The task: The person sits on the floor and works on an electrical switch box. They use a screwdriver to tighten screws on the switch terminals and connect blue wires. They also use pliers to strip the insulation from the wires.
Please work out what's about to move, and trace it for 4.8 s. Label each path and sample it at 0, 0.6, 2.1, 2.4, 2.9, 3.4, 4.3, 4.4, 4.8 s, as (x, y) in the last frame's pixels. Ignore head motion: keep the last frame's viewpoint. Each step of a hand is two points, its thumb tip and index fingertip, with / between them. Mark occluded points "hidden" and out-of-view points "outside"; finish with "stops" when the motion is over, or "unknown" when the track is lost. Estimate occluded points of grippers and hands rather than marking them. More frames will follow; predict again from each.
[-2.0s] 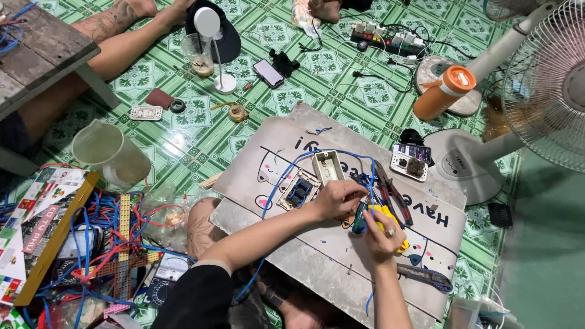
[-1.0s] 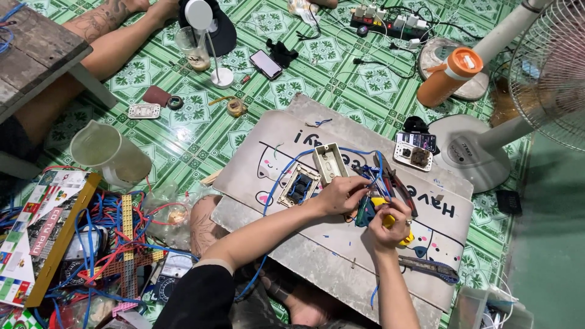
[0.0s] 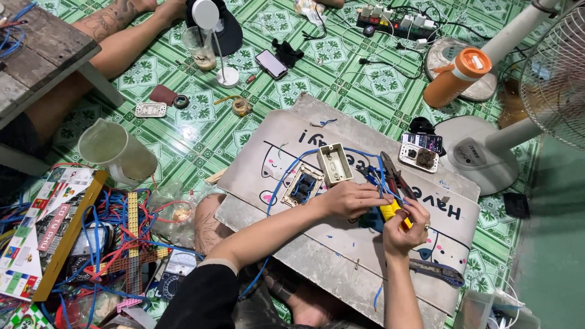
long blue wire: (300, 159) (309, 155) (315, 153) (317, 153) (306, 156) (301, 159) (309, 156) (314, 154) (319, 150)
yellow utility knife: (404, 219) (420, 226) (398, 214) (404, 219) (405, 221) (403, 223) (397, 211) (393, 213) (384, 214)
left hand: (371, 204)/(387, 203) (368, 202)/(372, 192) (371, 187)/(362, 184) (372, 186)/(373, 178) (376, 198)/(378, 189) (372, 197)/(378, 191) (372, 192)/(377, 187) stops
right hand: (406, 206)/(407, 205) (424, 219)/(424, 208) (386, 208)/(397, 197) (379, 208)/(402, 203) (401, 208)/(409, 210) (395, 206)/(399, 209) (401, 211)/(410, 202) (396, 210)/(403, 201) (380, 212)/(388, 206)

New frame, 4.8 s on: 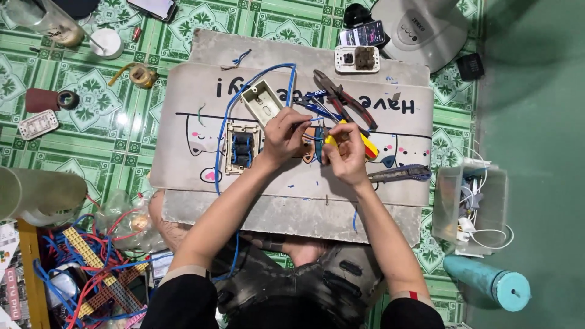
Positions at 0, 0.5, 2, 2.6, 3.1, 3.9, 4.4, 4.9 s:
long blue wire: (233, 101) (230, 102) (218, 122) (218, 120) (217, 120) (217, 119) (218, 117) (213, 115)
left hand: (309, 121)/(312, 117) (310, 123)/(314, 121) (308, 125)/(309, 119) (307, 124)/(310, 120) (311, 125)/(310, 119) (311, 126)/(309, 119) (312, 124)/(311, 117) (306, 143)/(309, 121)
right hand: (325, 143)/(332, 133) (322, 143)/(322, 118) (321, 137)/(324, 111) (324, 137)/(327, 109) (324, 136)/(328, 108) (324, 136)/(328, 108) (323, 137)/(329, 107) (324, 140)/(327, 114)

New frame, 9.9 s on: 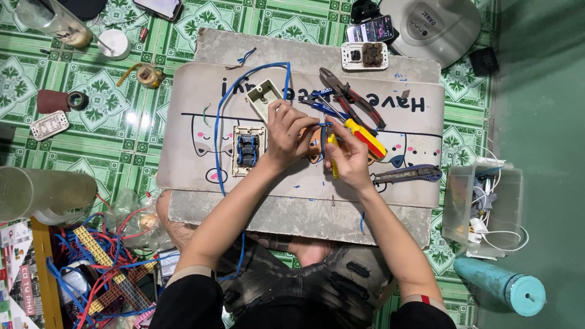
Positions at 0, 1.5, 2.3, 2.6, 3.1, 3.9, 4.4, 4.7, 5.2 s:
yellow utility knife: (332, 151) (328, 153) (334, 163) (339, 161) (334, 154) (327, 150) stops
left hand: (319, 123)/(317, 120) (314, 126)/(312, 127) (316, 125)/(316, 129) (313, 122)/(312, 122) (316, 126)/(314, 124) (311, 128)/(311, 127) stops
right hand: (325, 145)/(327, 117) (322, 149)/(324, 124) (331, 141)/(325, 120) (339, 142)/(333, 111) (329, 148)/(329, 119) (319, 152)/(325, 118) (320, 155)/(321, 125) stops

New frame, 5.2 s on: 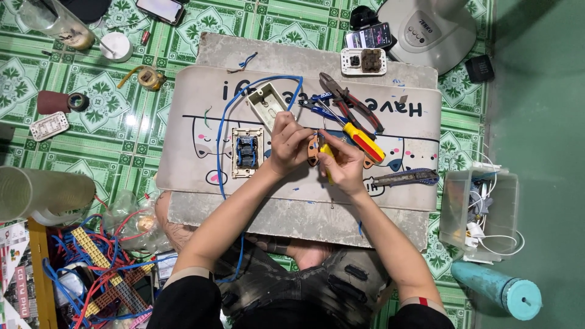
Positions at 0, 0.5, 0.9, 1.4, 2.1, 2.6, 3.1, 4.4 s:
yellow utility knife: (325, 155) (324, 156) (325, 154) (324, 154) (330, 160) (330, 161) (328, 160) (332, 168)
right hand: (318, 155)/(321, 132) (316, 157)/(319, 132) (317, 157)/(318, 131) (316, 158)/(316, 131) (325, 152)/(327, 128) (325, 151)/(324, 126) (322, 156)/(321, 130) (334, 148)/(324, 126)

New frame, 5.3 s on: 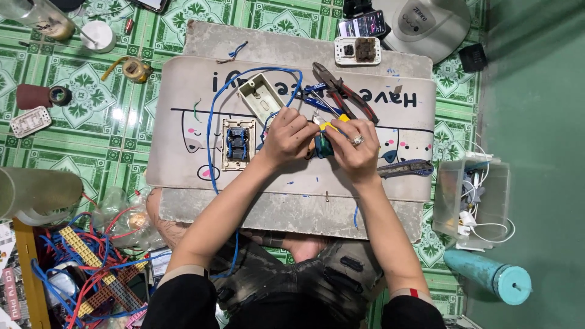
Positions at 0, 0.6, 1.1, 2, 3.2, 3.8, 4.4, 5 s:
left hand: (319, 131)/(317, 130) (319, 135)/(317, 137) (320, 133)/(315, 142) (318, 126)/(321, 127) (317, 130)/(318, 128) (317, 128)/(321, 130) (316, 123)/(320, 123) (319, 131)/(318, 131)
right hand: (324, 130)/(324, 127) (328, 129)/(326, 144) (327, 129)/(332, 152) (331, 131)/(328, 129) (324, 133)/(321, 138) (329, 131)/(323, 146) (362, 123)/(348, 155) (322, 131)/(324, 132)

